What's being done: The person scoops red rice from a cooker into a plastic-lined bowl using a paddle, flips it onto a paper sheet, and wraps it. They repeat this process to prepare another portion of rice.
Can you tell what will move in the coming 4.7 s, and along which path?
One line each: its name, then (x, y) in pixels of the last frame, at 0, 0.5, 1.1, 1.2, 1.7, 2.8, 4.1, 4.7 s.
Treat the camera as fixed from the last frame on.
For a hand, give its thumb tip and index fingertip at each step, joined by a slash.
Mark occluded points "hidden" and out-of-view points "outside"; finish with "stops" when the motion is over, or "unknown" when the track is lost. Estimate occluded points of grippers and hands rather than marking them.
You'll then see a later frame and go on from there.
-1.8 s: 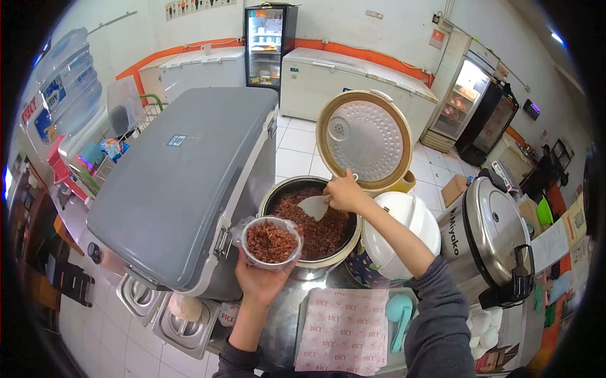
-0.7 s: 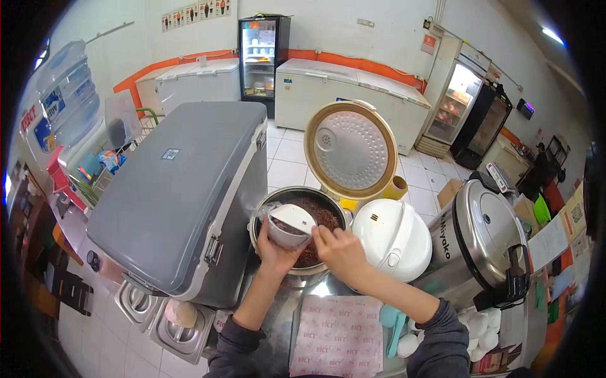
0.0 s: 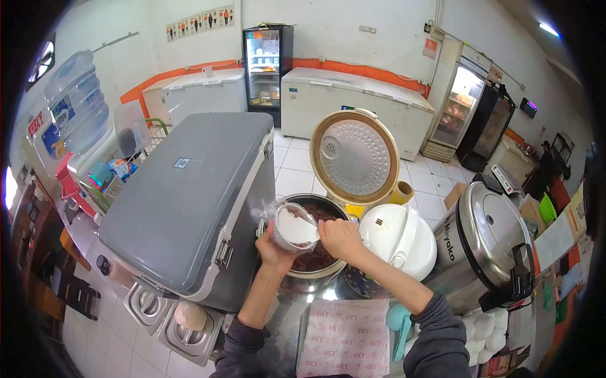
white rice paddle: (298, 229) (290, 225) (320, 229) stops
plastic-lined small bowl: (294, 230) (282, 234) (355, 337) (352, 339) (290, 305) stops
portion of red rice: (294, 227) (282, 236) (322, 301) (327, 310) (350, 343) (350, 343) (350, 343) hidden
left hand: (267, 219)/(288, 209) (254, 231)/(277, 218) (357, 347)/(355, 323) (357, 356)/(361, 333) (301, 313)/(285, 293) (329, 369)/(328, 365) (318, 371)/(318, 372) (318, 345)/(316, 341)
right hand: (319, 222)/(330, 237) (317, 216)/(327, 228) (383, 274)/(383, 261) (402, 307)/(402, 299) outside/(359, 373) outside/(350, 377) (365, 373)/(365, 371) (366, 345)/(369, 341)

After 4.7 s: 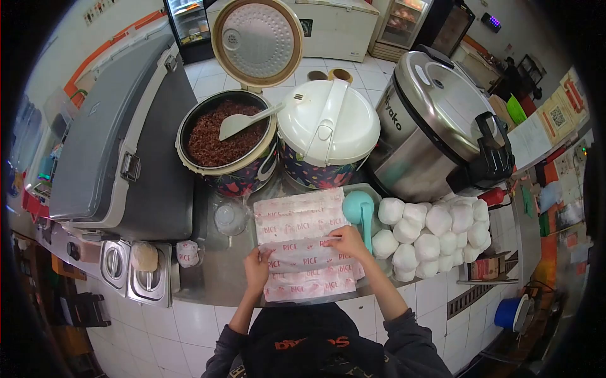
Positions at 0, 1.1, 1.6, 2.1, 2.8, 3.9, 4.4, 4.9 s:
pink RICE-printed wrapping paper: (303, 249) (302, 248) (304, 257) (306, 253) (309, 249) (278, 254) (195, 281) (194, 289)
left hand: (269, 253)/(267, 249) (316, 268)/(310, 244) (309, 284)/(310, 271) (296, 278)/(298, 266) (284, 248)/(282, 241) (279, 267)/(268, 253) (198, 279)/(186, 282) (193, 284)/(184, 294)
right hand: (324, 245)/(327, 240) (308, 225)/(305, 221) (319, 264)/(315, 255) (324, 273)/(320, 263) (327, 241)/(325, 235) (279, 256)/(278, 239) (228, 252)/(218, 233) (188, 269)/(178, 258)

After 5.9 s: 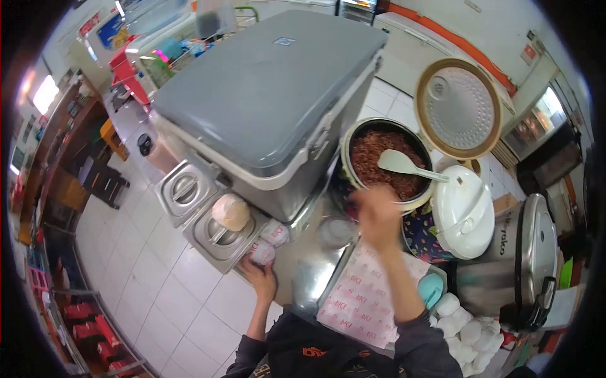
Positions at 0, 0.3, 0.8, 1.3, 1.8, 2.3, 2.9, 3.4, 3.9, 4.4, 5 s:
white rice paddle: (401, 163) (397, 164) (407, 132) (392, 145) (393, 158) (413, 162) (407, 124) (409, 149) (409, 151) (399, 172) (394, 184)
plastic-lined small bowl: (335, 232) (335, 232) (324, 223) (343, 222) (336, 219) (345, 212) (399, 148) (396, 151) (391, 155) (377, 156) (373, 150)
portion of red rice: hidden hidden hidden hidden hidden hidden (399, 143) (395, 149) (390, 155) (377, 155) (374, 150)
left hand: (269, 265)/(246, 255) (314, 277)/(300, 255) (331, 223)/(321, 208) (320, 212)/(340, 209) (312, 208)/(335, 203) (317, 201)/(339, 194) (378, 130)/(396, 131) (379, 128)/(399, 128) (372, 136)/(390, 131) (354, 138)/(376, 133) (350, 132)/(369, 124)
right hand: (363, 203)/(357, 197) (417, 172)/(416, 167) (427, 136)/(425, 130) (404, 142)/(400, 140) (394, 161)/(389, 157) (411, 164)/(407, 159) (428, 123)/(428, 122) (437, 183)/(432, 160) (439, 182)/(434, 161) (413, 163)/(415, 164) (410, 177)/(405, 175)

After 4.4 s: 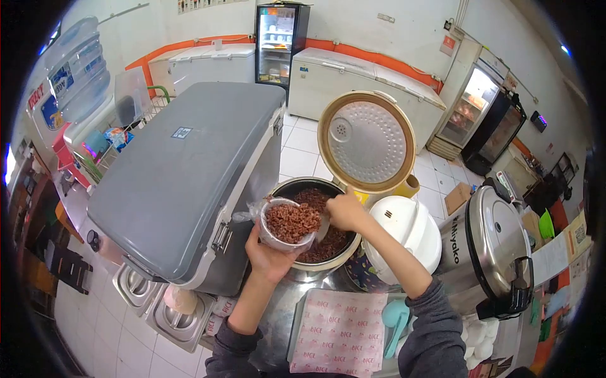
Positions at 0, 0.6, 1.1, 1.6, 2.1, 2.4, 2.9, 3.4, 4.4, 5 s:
white rice paddle: (324, 225) (323, 236) (335, 193) (313, 209) (314, 199) (341, 184) (312, 217) (317, 210) (324, 214) (324, 214)
plastic-lined small bowl: (288, 226) (281, 222) (285, 223) (303, 216) (305, 222) (299, 221) (308, 218) (296, 253) (292, 298) (284, 304)
portion of red rice: (291, 222) (284, 219) (289, 219) (301, 212) (309, 221) (300, 219) (313, 214) (301, 259) (360, 340) (360, 340)
left hand: (257, 219)/(280, 205) (250, 216)/(270, 200) (256, 216)/(277, 203) (276, 206)/(297, 196) (277, 212)/(301, 202) (269, 213)/(295, 202) (281, 203)/(302, 195) (268, 246)/(293, 229) (301, 308)/(288, 286) (332, 376)/(332, 372)
right hand: (332, 215)/(335, 215) (334, 227)/(330, 227) (358, 190)/(357, 191) (337, 251)/(333, 227) (344, 230)/(335, 216) (362, 203)/(361, 211) (335, 218)/(344, 233) (337, 211)/(342, 215) outside/(350, 374) (358, 372)/(357, 371)

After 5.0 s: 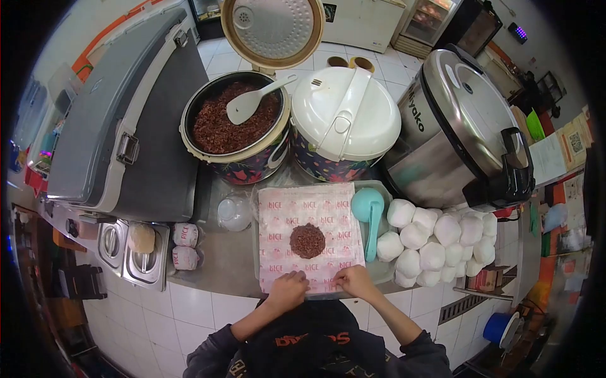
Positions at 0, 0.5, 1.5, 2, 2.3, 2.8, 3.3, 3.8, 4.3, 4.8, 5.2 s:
left hand: (305, 290)/(305, 285) (318, 285)/(321, 266) (317, 267)/(315, 248) (322, 279)/(318, 252) (319, 267)/(316, 239) unknown
right hand: (336, 283)/(335, 281) (334, 233)/(333, 232) (336, 245)/(337, 240) (329, 230)/(333, 228) (316, 204)/(314, 194) (313, 202)/(308, 197) (313, 204)/(313, 200) (312, 203)/(310, 201) (316, 204)/(313, 201) (315, 201)/(314, 198) (318, 200)/(317, 193)

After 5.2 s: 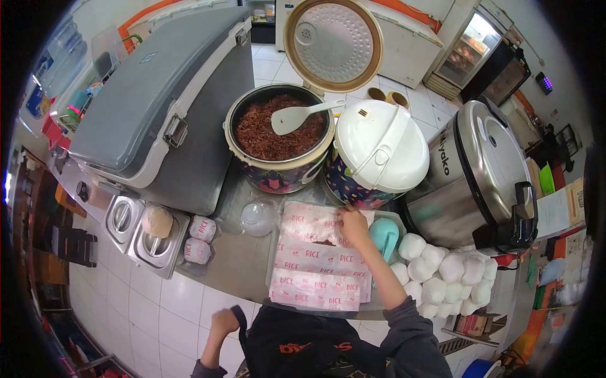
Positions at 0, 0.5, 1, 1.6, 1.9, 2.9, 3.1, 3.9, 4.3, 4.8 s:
left hand: (238, 319)/(233, 321) (330, 284)/(330, 263) (323, 290)/(333, 267) (322, 294)/(328, 270) (324, 285)/(329, 260) (310, 280)/(307, 264) (280, 262)/(279, 246) (318, 278)/(329, 258) (313, 277)/(321, 264) (298, 271)/(300, 265)
right hand: (340, 222)/(340, 216) (345, 227)/(344, 224) (360, 270)/(361, 267) (363, 242)/(369, 241) (360, 246)/(362, 238) (334, 271)/(332, 267) (333, 275)/(333, 270) (369, 247)/(363, 243) (338, 276)/(334, 267) (347, 272)/(345, 268)

